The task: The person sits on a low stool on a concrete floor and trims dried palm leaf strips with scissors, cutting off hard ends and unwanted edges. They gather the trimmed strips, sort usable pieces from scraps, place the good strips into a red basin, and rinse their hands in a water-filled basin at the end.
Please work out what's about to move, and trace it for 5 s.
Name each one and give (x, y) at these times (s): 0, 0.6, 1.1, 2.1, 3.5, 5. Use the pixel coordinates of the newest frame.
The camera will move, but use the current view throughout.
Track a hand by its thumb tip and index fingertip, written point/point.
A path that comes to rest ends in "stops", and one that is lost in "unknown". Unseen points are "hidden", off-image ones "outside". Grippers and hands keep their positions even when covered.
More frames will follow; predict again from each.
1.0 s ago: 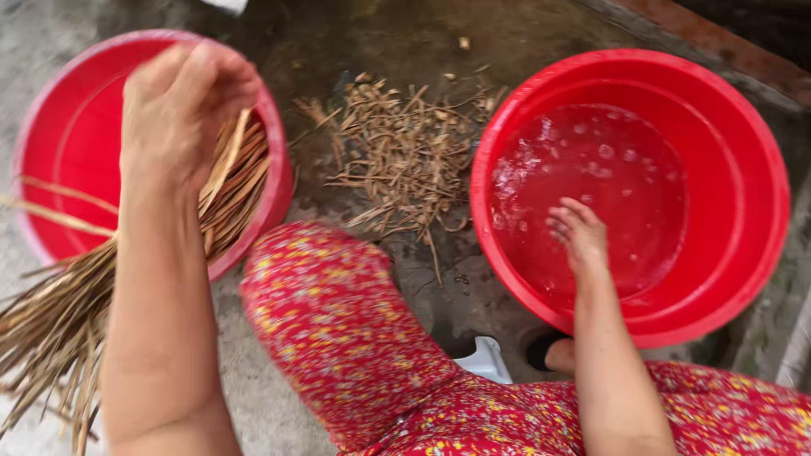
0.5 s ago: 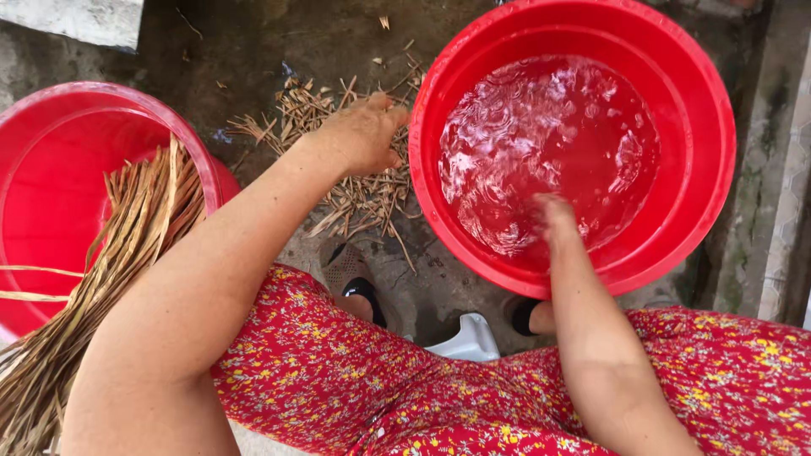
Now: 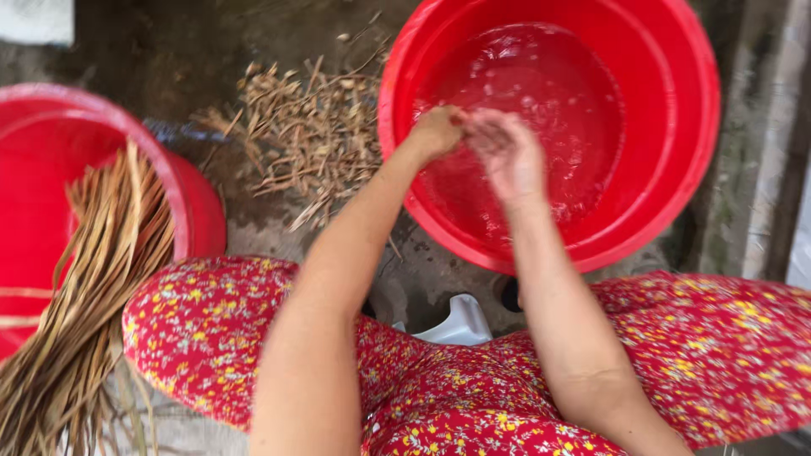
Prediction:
metal scissors: hidden (756, 310) (756, 310) (756, 310) (721, 300) outside
left hand: (471, 127)/(472, 115) (520, 155)/(511, 151) (538, 134)/(542, 154) (507, 137)/(505, 109) (501, 186)/(497, 149) (370, 183)/(397, 136)
right hand: (501, 103)/(485, 96) (564, 168)/(560, 175) (514, 136)/(496, 144) (524, 142)/(540, 112) (667, 276)/(687, 273) (710, 160)/(783, 57)

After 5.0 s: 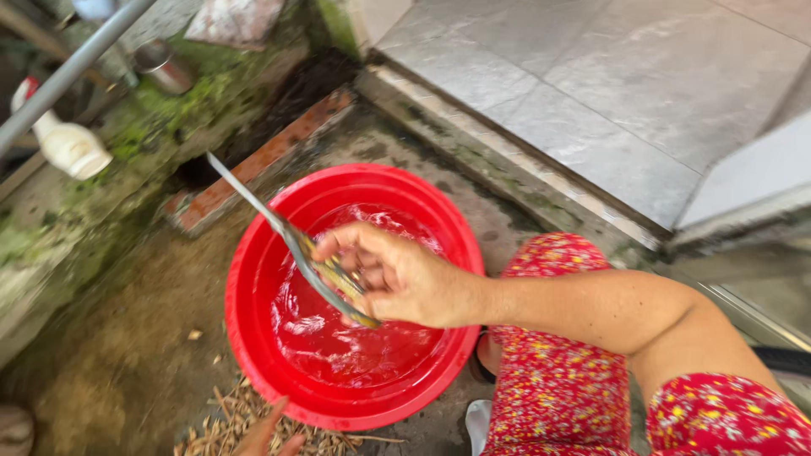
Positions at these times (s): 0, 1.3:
metal scissors: (297, 243) (379, 340)
left hand: (310, 433)/(294, 385) (389, 394)/(376, 372)
right hand: (362, 305)/(329, 253) (378, 360)/(369, 342)

